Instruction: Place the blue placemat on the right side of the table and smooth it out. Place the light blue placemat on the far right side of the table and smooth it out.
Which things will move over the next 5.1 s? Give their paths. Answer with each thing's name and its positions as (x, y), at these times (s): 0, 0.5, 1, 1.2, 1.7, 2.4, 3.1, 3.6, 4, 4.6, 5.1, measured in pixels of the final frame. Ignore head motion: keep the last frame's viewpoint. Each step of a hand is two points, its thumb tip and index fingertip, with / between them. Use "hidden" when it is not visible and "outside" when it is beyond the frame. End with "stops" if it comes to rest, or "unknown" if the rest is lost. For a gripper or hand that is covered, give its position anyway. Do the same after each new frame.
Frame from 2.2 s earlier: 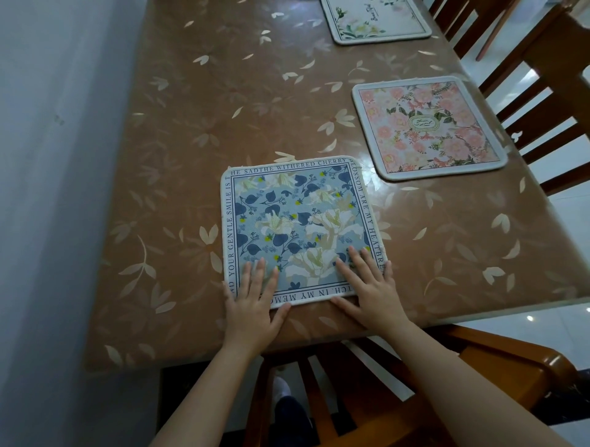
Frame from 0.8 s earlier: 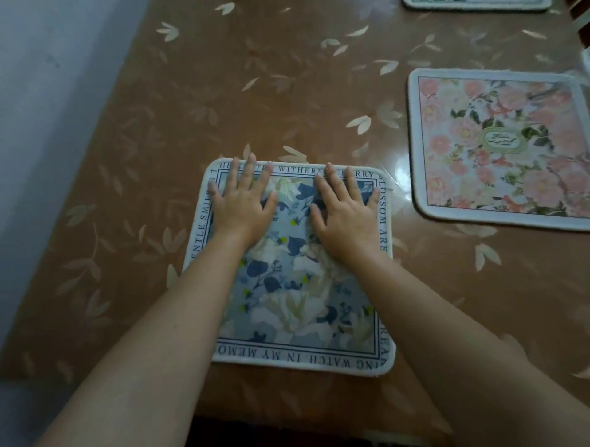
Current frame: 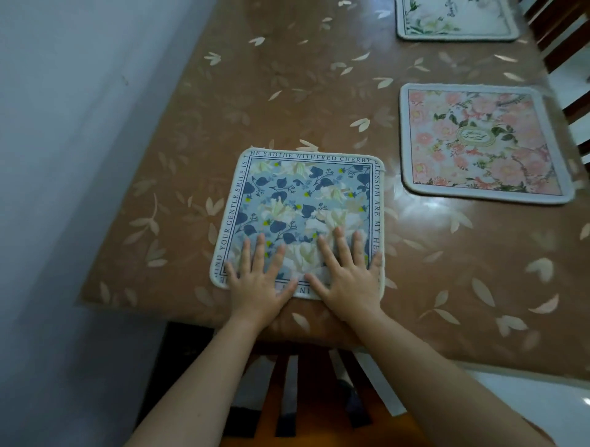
left hand: (297, 275)/(280, 240) (296, 301)/(289, 268) (345, 371)/(341, 327) (379, 362)/(375, 319) outside outside outside outside outside outside outside
right hand: (307, 273)/(322, 233) (330, 311)/(342, 268) (389, 361)/(407, 309) (431, 370)/(454, 321) outside outside outside outside outside outside outside

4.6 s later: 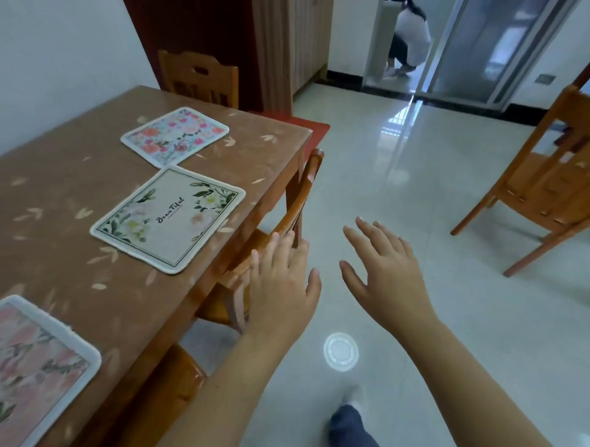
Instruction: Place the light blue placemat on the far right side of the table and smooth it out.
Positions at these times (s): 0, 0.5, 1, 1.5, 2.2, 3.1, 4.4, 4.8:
left hand: (320, 265)/(307, 237) (372, 152)/(360, 140) (329, 93)/(323, 84) (343, 46)/(336, 43) (264, 27)/(255, 34) (211, 47)/(202, 44) (206, 120)/(200, 125) (205, 120)/(198, 127)
right hand: (341, 263)/(348, 231) (383, 154)/(385, 135) (343, 83)/(341, 70) (350, 44)/(347, 34) (264, 29)/(254, 21) (202, 36)/(189, 32) (203, 118)/(189, 125) (196, 118)/(185, 124)

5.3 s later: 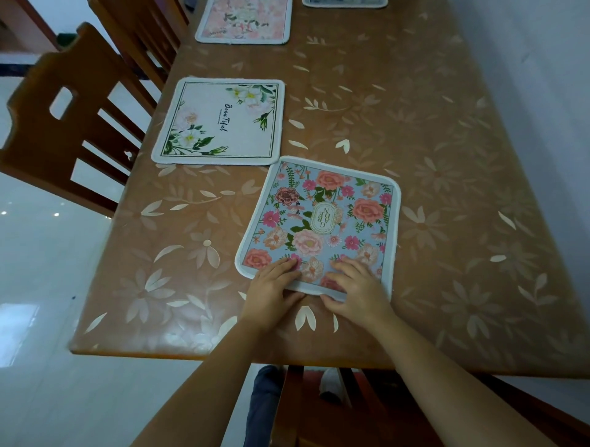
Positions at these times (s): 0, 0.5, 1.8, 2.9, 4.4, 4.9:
light blue placemat with pink roses: (323, 221) (326, 224) (385, 244) (395, 252) (386, 248) (406, 250)
left hand: (303, 294)/(298, 272) (302, 281)/(307, 276) (395, 314)/(398, 308) (356, 297)/(362, 291) (398, 304)/(395, 305) (400, 306)/(402, 303)
right hand: (325, 300)/(329, 281) (336, 294)/(337, 286) (436, 310)/(434, 308) (429, 321)/(427, 320) (427, 308)/(427, 302) (490, 309)/(486, 303)

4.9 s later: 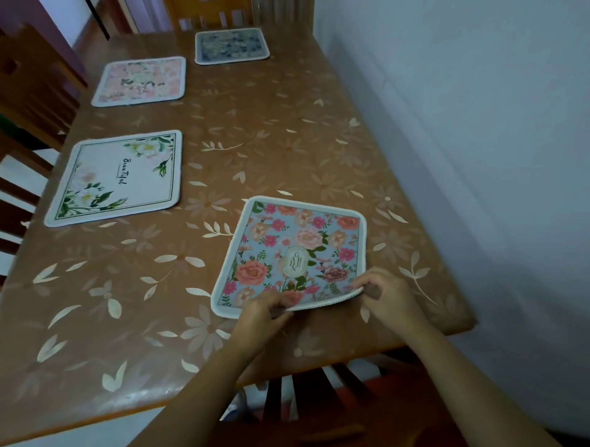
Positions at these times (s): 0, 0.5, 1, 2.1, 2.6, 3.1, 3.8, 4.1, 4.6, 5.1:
light blue placemat with pink roses: (294, 257) (296, 258) (289, 254) (278, 256) (279, 258) (279, 259) (281, 269) stops
left hand: (290, 309)/(291, 305) (302, 305)/(305, 299) (253, 302)/(257, 296) (265, 326)/(266, 322) (266, 337)/(266, 330) (268, 328)/(269, 325) (279, 339)/(275, 340) (279, 340)/(276, 341) (280, 340)/(275, 326) (287, 324)/(273, 286)
right hand: (360, 291)/(354, 287) (326, 302)/(323, 301) (311, 316)/(309, 310) (325, 314)/(323, 313) (323, 320)/(324, 317) (320, 323)/(319, 320) (325, 332)/(322, 331) (325, 333)/(323, 331) (322, 332)/(323, 330) (287, 320)/(290, 289)

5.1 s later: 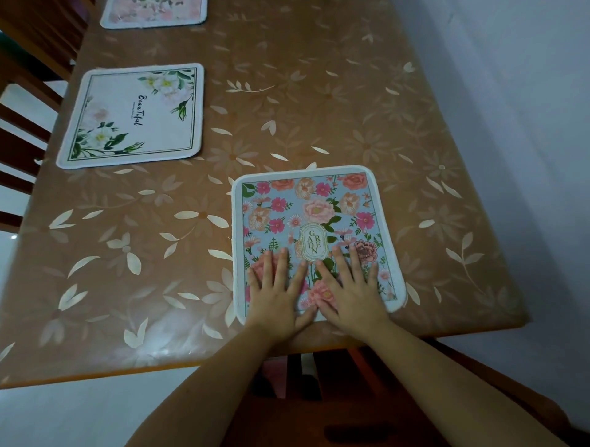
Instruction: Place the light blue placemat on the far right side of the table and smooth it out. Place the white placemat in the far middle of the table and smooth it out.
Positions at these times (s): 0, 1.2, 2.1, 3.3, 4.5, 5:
left hand: (317, 301)/(304, 258) (292, 221)/(277, 193) (293, 281)/(281, 250) outside outside outside
right hand: (317, 297)/(321, 263) (316, 205)/(330, 177) (318, 287)/(333, 256) outside outside outside

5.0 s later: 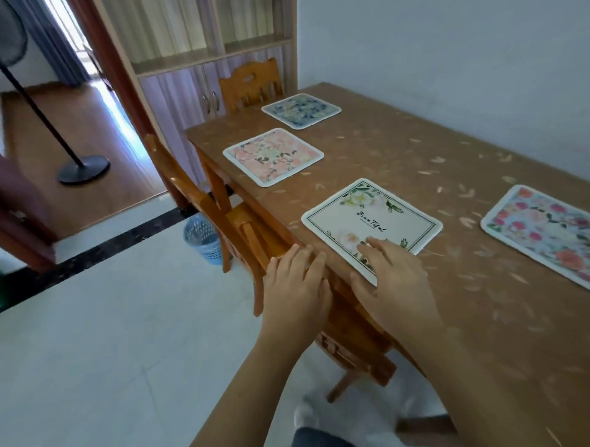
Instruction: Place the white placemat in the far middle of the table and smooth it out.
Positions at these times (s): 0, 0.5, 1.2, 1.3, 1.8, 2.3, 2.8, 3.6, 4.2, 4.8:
white floral placemat with 'Beautiful' lettering: (371, 223) (371, 223) (371, 223) (371, 223) (371, 223) (369, 220) (374, 217) (382, 227) stops
left hand: (324, 276)/(321, 253) (328, 201)/(332, 185) (325, 228)/(335, 217) (325, 234)/(335, 223) (331, 247)/(339, 237) (329, 240)/(333, 238) (329, 237)/(333, 235) (330, 245)/(333, 242) stops
right hand: (355, 275)/(363, 249) (357, 214)/(369, 199) (359, 245)/(372, 238) (355, 252)/(369, 244) (341, 265)/(353, 255) (347, 256)/(355, 255) (369, 263)/(370, 258) (370, 282)/(372, 276) stops

